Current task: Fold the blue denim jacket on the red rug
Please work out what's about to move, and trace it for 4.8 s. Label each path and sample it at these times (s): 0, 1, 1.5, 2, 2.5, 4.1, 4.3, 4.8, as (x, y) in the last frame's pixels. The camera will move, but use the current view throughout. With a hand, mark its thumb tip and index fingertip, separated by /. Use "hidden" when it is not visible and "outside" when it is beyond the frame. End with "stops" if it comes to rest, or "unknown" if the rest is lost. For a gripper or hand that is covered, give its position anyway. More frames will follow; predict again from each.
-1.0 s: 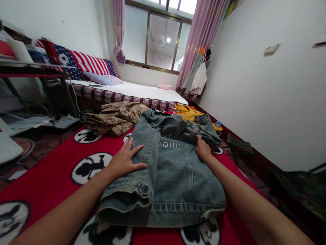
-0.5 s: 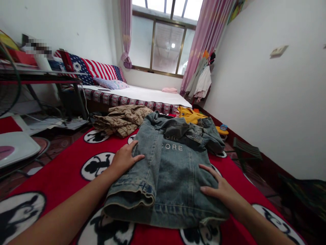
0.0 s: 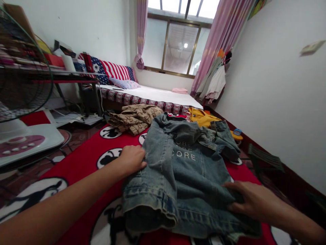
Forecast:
blue denim jacket: (181, 170) (179, 163) (176, 162) (173, 161) (181, 162) (182, 167) (179, 162) (174, 163)
left hand: (147, 163)/(144, 157) (167, 142)/(164, 134) (167, 143)/(164, 136) (166, 142)/(161, 133) (167, 143)/(162, 135) (151, 128)/(154, 129) (140, 127)/(146, 128) (158, 132)/(155, 128)
right hand: (231, 199)/(222, 184) (169, 172)/(158, 174) (162, 124)/(163, 119) (156, 114)/(157, 116) (175, 114)/(177, 114) unknown

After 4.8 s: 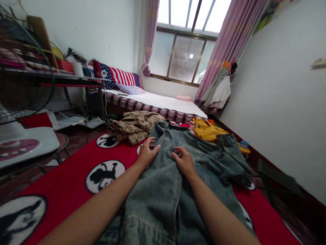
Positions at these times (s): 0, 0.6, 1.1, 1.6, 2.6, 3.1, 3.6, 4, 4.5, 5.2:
blue denim jacket: (174, 184) (185, 179) (188, 182) (188, 179) (188, 181) (182, 186) (187, 177) (178, 181) (180, 174) (180, 171)
left hand: (159, 145)/(156, 139) (169, 132)/(164, 124) (161, 130)/(165, 130) (161, 131)/(166, 129) (159, 141)/(162, 136) (136, 221)/(145, 222) (160, 137)/(165, 134) (155, 133)/(154, 134) (152, 131)/(153, 131) (155, 133)/(157, 133)
right hand: (172, 153)/(173, 151) (143, 183)/(138, 177) (144, 181)/(133, 170) (153, 168)/(141, 154) (143, 168)/(142, 169) (164, 151)/(162, 151) (156, 168)/(153, 163) (172, 146)/(170, 144) (176, 139)/(176, 141) (178, 126)/(176, 129)

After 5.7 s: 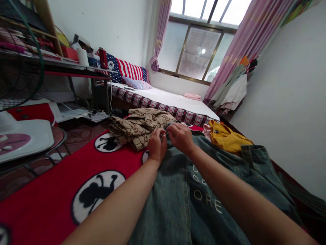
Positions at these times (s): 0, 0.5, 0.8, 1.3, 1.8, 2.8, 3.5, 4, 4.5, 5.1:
blue denim jacket: (197, 191) (192, 193) (197, 204) (204, 210) (210, 227) (201, 208) outside outside outside (170, 215)
left hand: (163, 135)/(165, 133) (167, 145)/(174, 144) (169, 145)/(175, 143) (172, 158)/(177, 149) (183, 169)/(178, 153) (181, 170)/(177, 154) (182, 180)/(197, 166) (181, 174)/(192, 167) (181, 158)/(188, 159) (153, 141)/(158, 141)
right hand: (169, 129)/(167, 131) (169, 140)/(166, 132) (181, 151)/(172, 145) outside outside unknown

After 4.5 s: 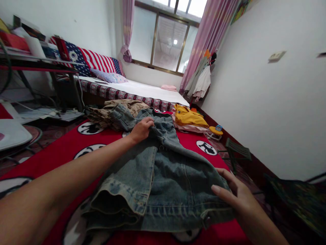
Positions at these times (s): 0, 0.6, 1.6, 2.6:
blue denim jacket: (157, 167) (141, 155) (142, 143) (143, 143)
left hand: (149, 128)/(154, 127) (127, 120)/(132, 119) (161, 143)/(165, 135) (164, 146)/(169, 136)
right hand: (209, 184)/(204, 173) (142, 175)/(138, 162) (171, 118)/(168, 114) unknown

